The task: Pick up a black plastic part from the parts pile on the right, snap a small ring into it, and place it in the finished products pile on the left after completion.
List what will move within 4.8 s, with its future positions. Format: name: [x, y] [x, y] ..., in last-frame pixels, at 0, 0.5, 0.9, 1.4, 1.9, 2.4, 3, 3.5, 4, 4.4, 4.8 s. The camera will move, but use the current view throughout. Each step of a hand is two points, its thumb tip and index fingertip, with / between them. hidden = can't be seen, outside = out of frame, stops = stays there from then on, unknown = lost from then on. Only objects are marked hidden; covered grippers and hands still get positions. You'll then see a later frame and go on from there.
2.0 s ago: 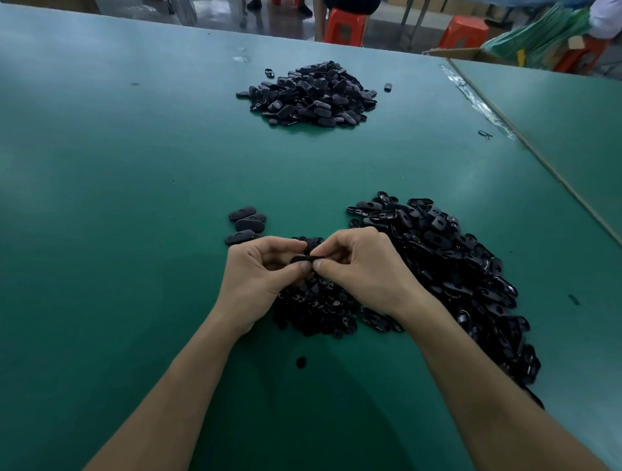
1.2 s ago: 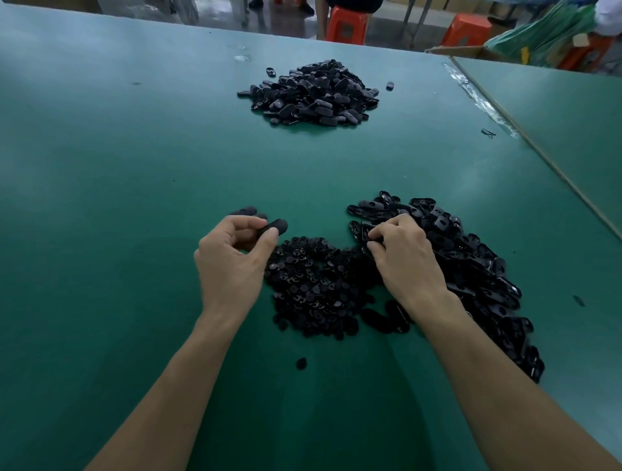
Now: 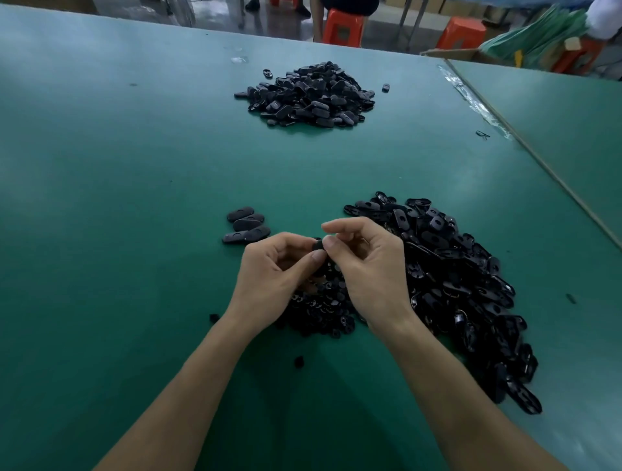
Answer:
black oval plastic part: [319, 245] [318, 251] [318, 252] [269, 226] [278, 217] stops
black oval plastic part: hidden hidden hidden hidden hidden hidden [359, 240] [317, 253] [309, 240] [299, 237] [300, 237]
left hand: [323, 253]/[320, 249] [314, 254]/[308, 237] [313, 257]/[310, 242] [263, 234]/[257, 219] [257, 233]/[256, 220] [286, 239]/[287, 238] [300, 240]/[299, 236] [309, 251]/[307, 247] [316, 254]/[314, 243] [303, 244]/[301, 248] [294, 246]/[293, 240]
right hand: [326, 239]/[322, 228] [324, 251]/[328, 250] [324, 252]/[331, 250] [377, 249]/[376, 231] [389, 240]/[386, 238] [404, 237]/[397, 231] [375, 242]/[363, 241] [318, 255]/[319, 251] [319, 245]/[319, 245] [328, 260]/[324, 260] [316, 277]/[324, 279]

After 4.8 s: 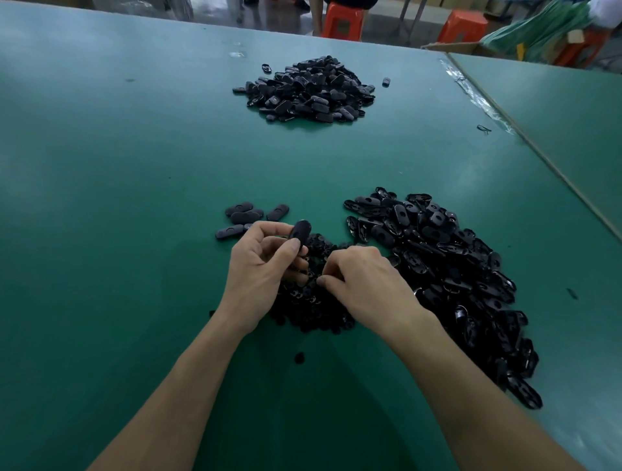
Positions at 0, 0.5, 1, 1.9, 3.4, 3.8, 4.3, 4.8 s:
black oval plastic part: [299, 233] [307, 238] [306, 239] [307, 241] [312, 251] stops
left hand: [294, 242]/[292, 236] [298, 241]/[298, 228] [297, 244]/[295, 234] [298, 248]/[296, 239] [309, 256]/[308, 247] [306, 253]/[302, 243] [312, 259]/[310, 247] [308, 258]/[305, 247]
right hand: [316, 273]/[324, 275] [323, 274]/[325, 276] [336, 276]/[318, 264] [321, 275]/[313, 264] [324, 240]/[306, 234] [321, 247]/[309, 247] [314, 253]/[307, 249] [320, 248]/[310, 246]

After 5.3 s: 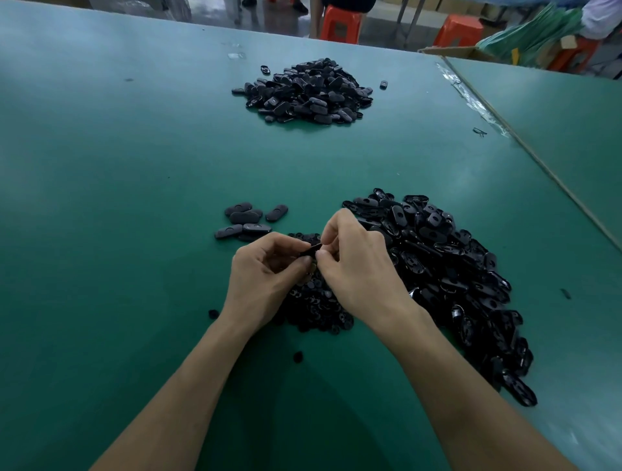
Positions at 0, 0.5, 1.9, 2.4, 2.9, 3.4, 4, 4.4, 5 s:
left hand: [309, 260]/[308, 250] [316, 263]/[307, 252] [293, 248]/[290, 237] [306, 257]/[302, 246] [308, 257]/[303, 247] [308, 261]/[309, 250] [306, 260]/[306, 250] stops
right hand: [322, 247]/[324, 242] [317, 248]/[321, 246] [324, 234]/[304, 235] [318, 245]/[309, 239] [318, 244]/[318, 244] [320, 248]/[320, 245] [320, 246]/[323, 244] [317, 246]/[323, 244] [317, 245]/[325, 253]

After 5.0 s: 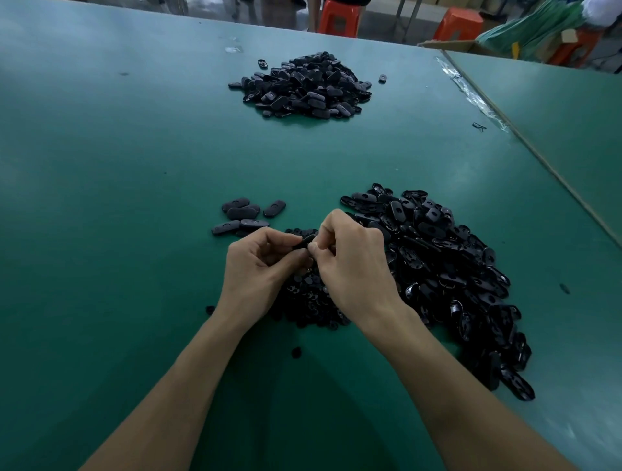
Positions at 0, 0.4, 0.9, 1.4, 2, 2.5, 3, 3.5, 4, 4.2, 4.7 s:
left hand: [305, 256]/[300, 245] [308, 251]/[298, 248] [304, 253]/[291, 241] [306, 253]/[299, 241] [304, 253]/[303, 245] [303, 246]/[303, 239] [298, 247]/[294, 240] [298, 250]/[296, 234] [295, 246]/[297, 233] [295, 246]/[297, 233] [298, 251]/[302, 235]
right hand: [315, 241]/[322, 248] [319, 244]/[310, 249] [313, 249]/[314, 248] [316, 249]/[307, 239] [314, 252]/[315, 251] [312, 250]/[306, 235] [304, 246]/[302, 241] [317, 242]/[311, 236] [314, 246]/[315, 236] [314, 247]/[316, 240] [314, 240]/[307, 234]

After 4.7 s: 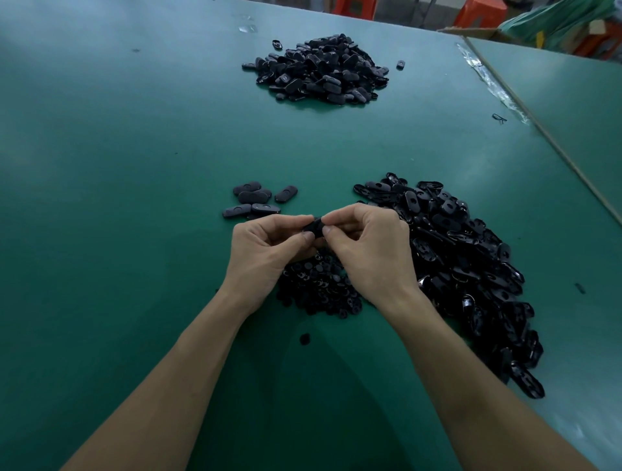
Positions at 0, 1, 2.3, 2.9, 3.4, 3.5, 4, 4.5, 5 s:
black oval plastic part: [314, 227] [313, 227] [319, 235] [315, 237] [323, 237] [330, 230] [269, 195] [269, 200] [269, 206]
left hand: [310, 237]/[316, 221] [309, 234]/[315, 220] [316, 240]/[318, 230] [318, 245]/[314, 230] [321, 242]/[319, 231] [318, 232]/[317, 222] [263, 197]/[259, 191] [278, 197]/[280, 200] [318, 221]/[321, 224]
right hand: [327, 227]/[320, 221] [328, 225]/[322, 219] [324, 241]/[320, 226] [326, 241]/[325, 235] [333, 237]/[328, 232] [353, 225]/[346, 219] [372, 211]/[376, 197] [382, 214]/[383, 222] [343, 227]/[331, 231]

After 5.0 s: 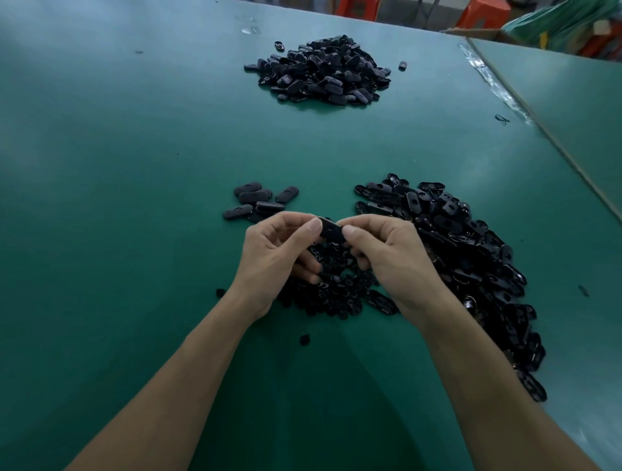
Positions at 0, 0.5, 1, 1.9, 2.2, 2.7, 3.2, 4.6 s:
black oval plastic part: [331, 230] [317, 231] [321, 233] [306, 221] [316, 226] [318, 228] [318, 229] [318, 233]
left hand: [318, 222]/[321, 225] [308, 226]/[304, 229] [305, 227]/[310, 220] [294, 218]/[296, 213] [303, 225]/[302, 220] [308, 229]/[306, 222] [309, 230]/[307, 223] [317, 239]/[316, 231]
right hand: [344, 228]/[331, 232] [328, 232]/[324, 228] [337, 224]/[328, 223] [316, 257]/[324, 255] [338, 239]/[330, 226] [331, 234]/[330, 232] [331, 231]/[330, 231] [331, 233]/[324, 229]

